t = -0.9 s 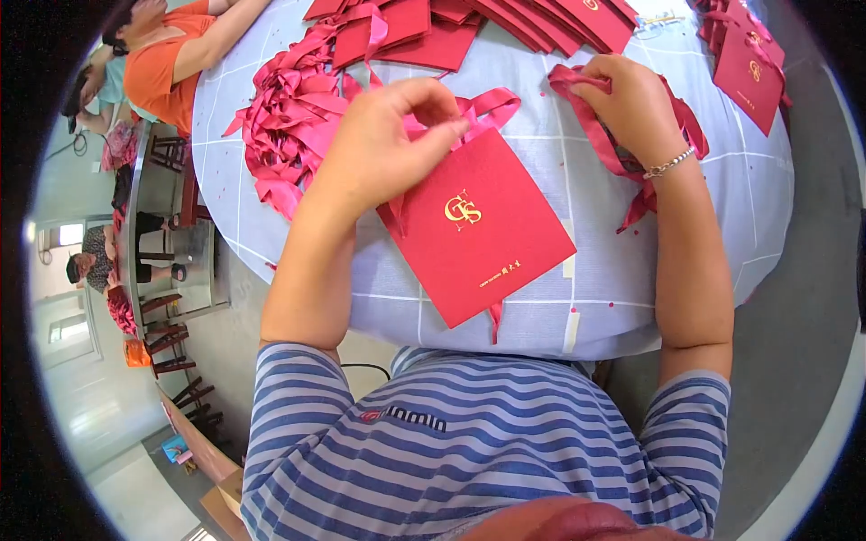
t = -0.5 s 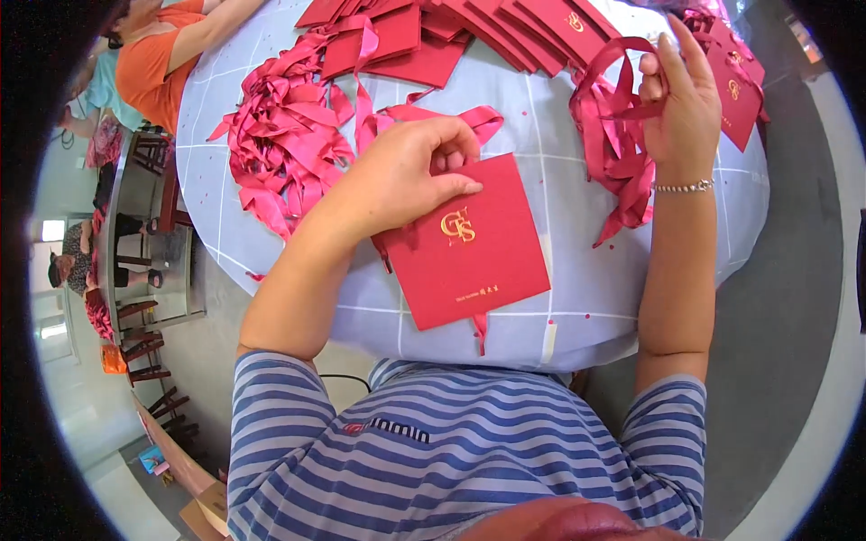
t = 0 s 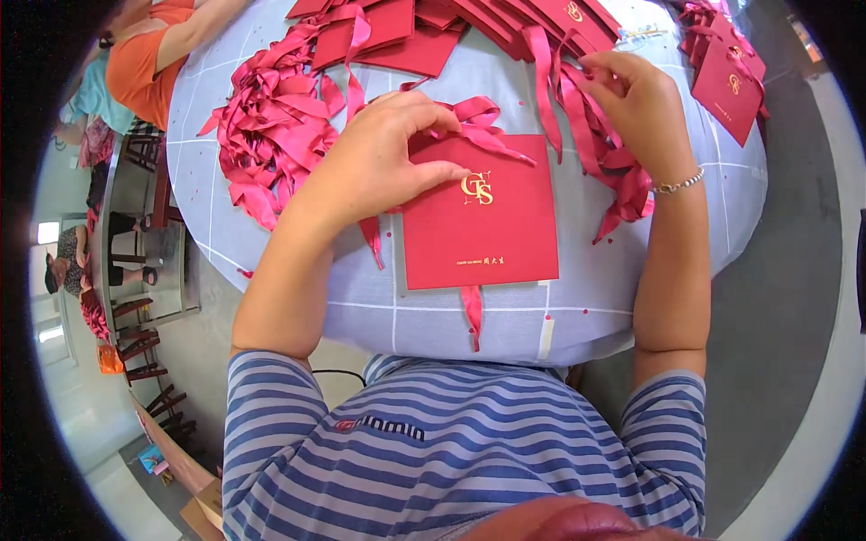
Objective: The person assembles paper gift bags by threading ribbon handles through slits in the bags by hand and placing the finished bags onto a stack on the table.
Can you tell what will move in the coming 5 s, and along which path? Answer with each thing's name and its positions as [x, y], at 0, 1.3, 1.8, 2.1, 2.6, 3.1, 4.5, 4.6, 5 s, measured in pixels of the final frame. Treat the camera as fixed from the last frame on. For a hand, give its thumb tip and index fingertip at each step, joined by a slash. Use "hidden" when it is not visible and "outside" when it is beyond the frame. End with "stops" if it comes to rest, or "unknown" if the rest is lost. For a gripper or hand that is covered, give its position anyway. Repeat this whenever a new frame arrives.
red paper gift bag with gold logo: [480, 212] [505, 189] [492, 194] [490, 194] [512, 191] [490, 182] [536, 247] [528, 229] [498, 212]
pink satin ribbon handle: [544, 65] [505, 71] [496, 74] [494, 72] [506, 74] [490, 69] [535, 145] [512, 114] [492, 141]
left hand: [455, 161]/[449, 126] [447, 165]/[454, 132] [445, 163]/[450, 125] [448, 164]/[450, 126] [450, 167]/[454, 137] [457, 153]/[467, 118] [496, 202]/[513, 183] [475, 188]/[491, 163] [434, 172]/[449, 138]
right hand: [601, 89]/[591, 66] [524, 97]/[520, 90] [481, 143]/[481, 134] [475, 140]/[477, 132] [470, 163]/[474, 148] [489, 132]/[490, 99] [530, 72]/[535, 85] [531, 45]/[528, 54] [531, 131]/[523, 122]

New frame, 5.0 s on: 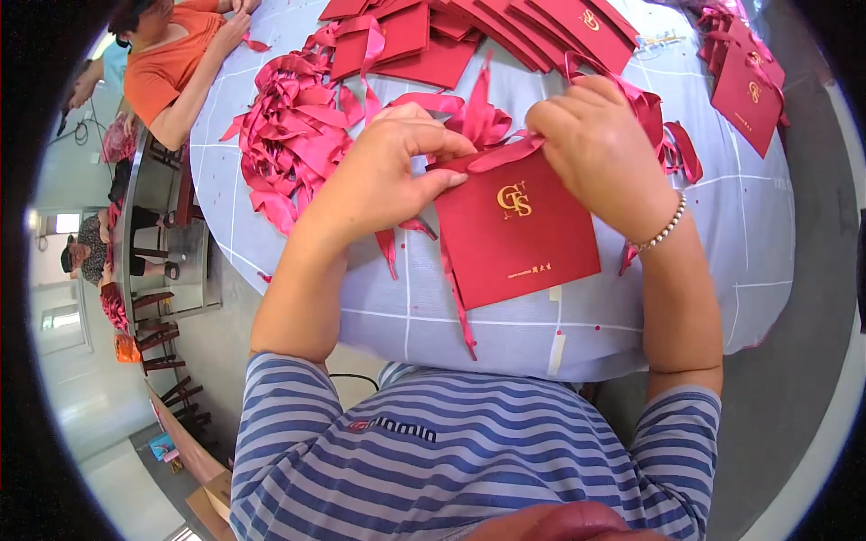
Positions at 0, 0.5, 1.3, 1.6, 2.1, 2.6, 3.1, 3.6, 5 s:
red paper gift bag with gold logo: [517, 225] [504, 223] [503, 224] [502, 227] [499, 237] [498, 249] [502, 231] [511, 249] [519, 274]
pink satin ribbon handle: [511, 153] [535, 119] [547, 180] [547, 218] [538, 222] [531, 240] [541, 224] [555, 245] [539, 247]
left hand: [454, 183]/[468, 150] [429, 180]/[441, 157] [493, 153]/[493, 134] [503, 197]/[500, 145] [503, 173]/[489, 151] [498, 172]/[492, 163] [492, 175]/[496, 163] [508, 227]/[534, 198] [532, 202]/[534, 205]
right hand: [550, 143]/[542, 134] [627, 76]/[612, 56] [541, 145]/[548, 154] [544, 162]/[559, 169] [536, 164]/[543, 161] [521, 158]/[533, 157] [536, 150]/[540, 137] [544, 183]/[555, 185] [516, 102]/[522, 132]

